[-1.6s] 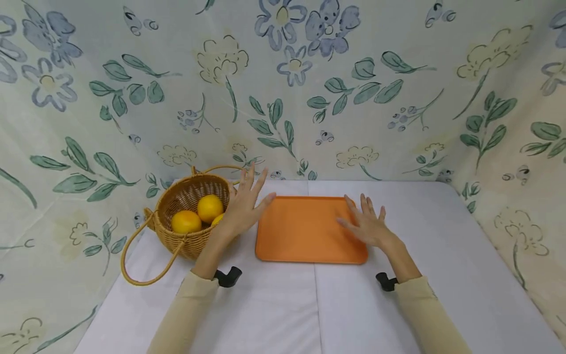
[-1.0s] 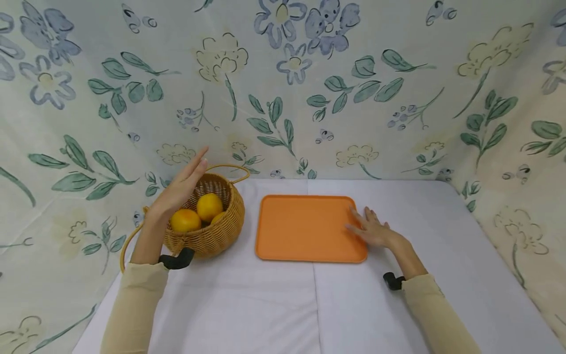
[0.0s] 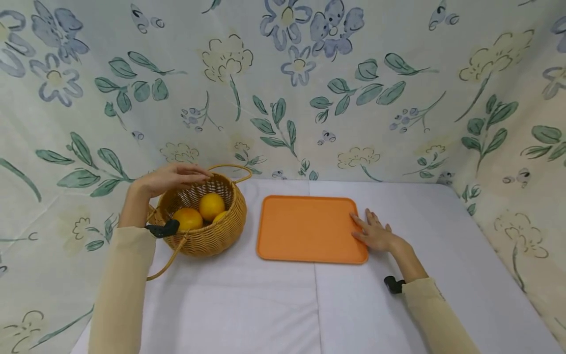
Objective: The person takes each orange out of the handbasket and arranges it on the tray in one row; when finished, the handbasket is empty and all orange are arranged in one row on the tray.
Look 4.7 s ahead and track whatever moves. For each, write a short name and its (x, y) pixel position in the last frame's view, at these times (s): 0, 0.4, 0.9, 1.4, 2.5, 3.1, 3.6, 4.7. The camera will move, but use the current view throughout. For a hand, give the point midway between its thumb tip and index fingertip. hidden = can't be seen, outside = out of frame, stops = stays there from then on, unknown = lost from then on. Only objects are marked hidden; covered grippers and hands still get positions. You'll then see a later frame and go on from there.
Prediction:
yellow-orange citrus fruit: (211, 206) (211, 206) (212, 206) (212, 206) (212, 207) (215, 198) (210, 190) (257, 162)
left hand: (210, 177) (218, 188) (218, 200) (217, 201) (218, 201) (221, 195) (215, 186) (259, 156)

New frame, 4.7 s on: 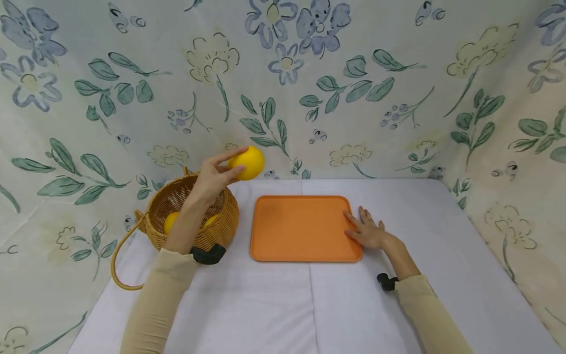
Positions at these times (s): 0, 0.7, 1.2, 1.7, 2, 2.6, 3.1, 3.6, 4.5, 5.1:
yellow-orange citrus fruit: (247, 163) (265, 192) (270, 200) (270, 200) (270, 201) (270, 201) (266, 199) stops
left hand: (249, 157) (271, 187) (273, 195) (274, 198) (276, 197) (278, 197) (272, 195) (270, 195) (270, 195) (269, 189)

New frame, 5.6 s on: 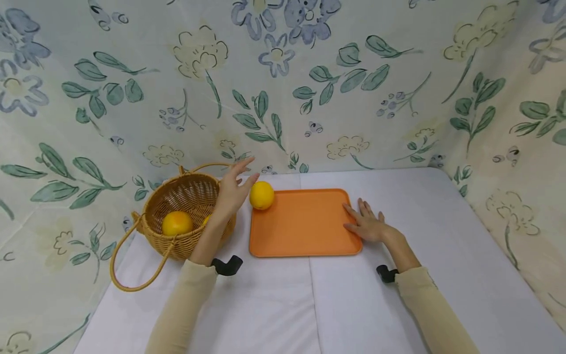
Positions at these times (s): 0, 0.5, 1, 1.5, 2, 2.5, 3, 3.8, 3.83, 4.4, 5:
yellow-orange citrus fruit: (177, 224) (177, 224) (177, 224) (177, 224) (177, 224) (180, 224) (183, 225) (188, 217) (188, 217) (191, 216) (195, 207)
left hand: (260, 165) (213, 142) (195, 161) (192, 186) (189, 208) (187, 217) (193, 221) (199, 209) (199, 209) (200, 212) (201, 204)

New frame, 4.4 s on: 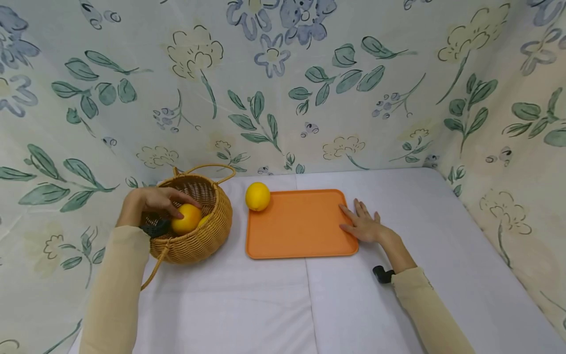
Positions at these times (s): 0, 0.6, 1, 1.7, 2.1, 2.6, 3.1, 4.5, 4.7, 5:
yellow-orange citrus fruit: (187, 218) (190, 209) (193, 209) (194, 208) (195, 206) (192, 199) (199, 178) (289, 195) (294, 198) (295, 201)
left hand: (195, 214) (197, 206) (201, 206) (201, 203) (203, 200) (200, 193) (203, 172) (300, 192) (304, 196) (305, 199)

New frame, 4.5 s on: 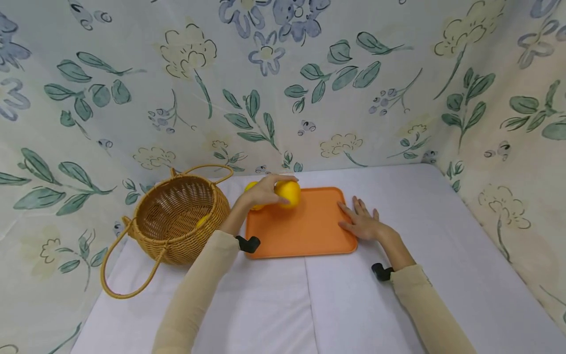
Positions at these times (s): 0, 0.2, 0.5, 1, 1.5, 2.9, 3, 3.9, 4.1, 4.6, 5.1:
left hand: (298, 191) (302, 194) (303, 197) (301, 196) (301, 194) (289, 191) (289, 191) (287, 191) (287, 190) (284, 189) (271, 180)

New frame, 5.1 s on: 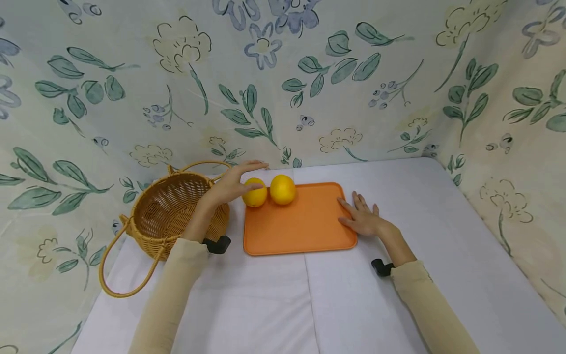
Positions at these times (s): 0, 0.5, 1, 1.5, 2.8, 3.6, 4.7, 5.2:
yellow-orange citrus fruit: (202, 219) (202, 219) (202, 219) (202, 219) (201, 220) (198, 221) (190, 225) (193, 214)
left hand: (269, 176) (222, 168) (201, 175) (198, 186) (205, 215) (203, 214) (196, 220) (199, 203)

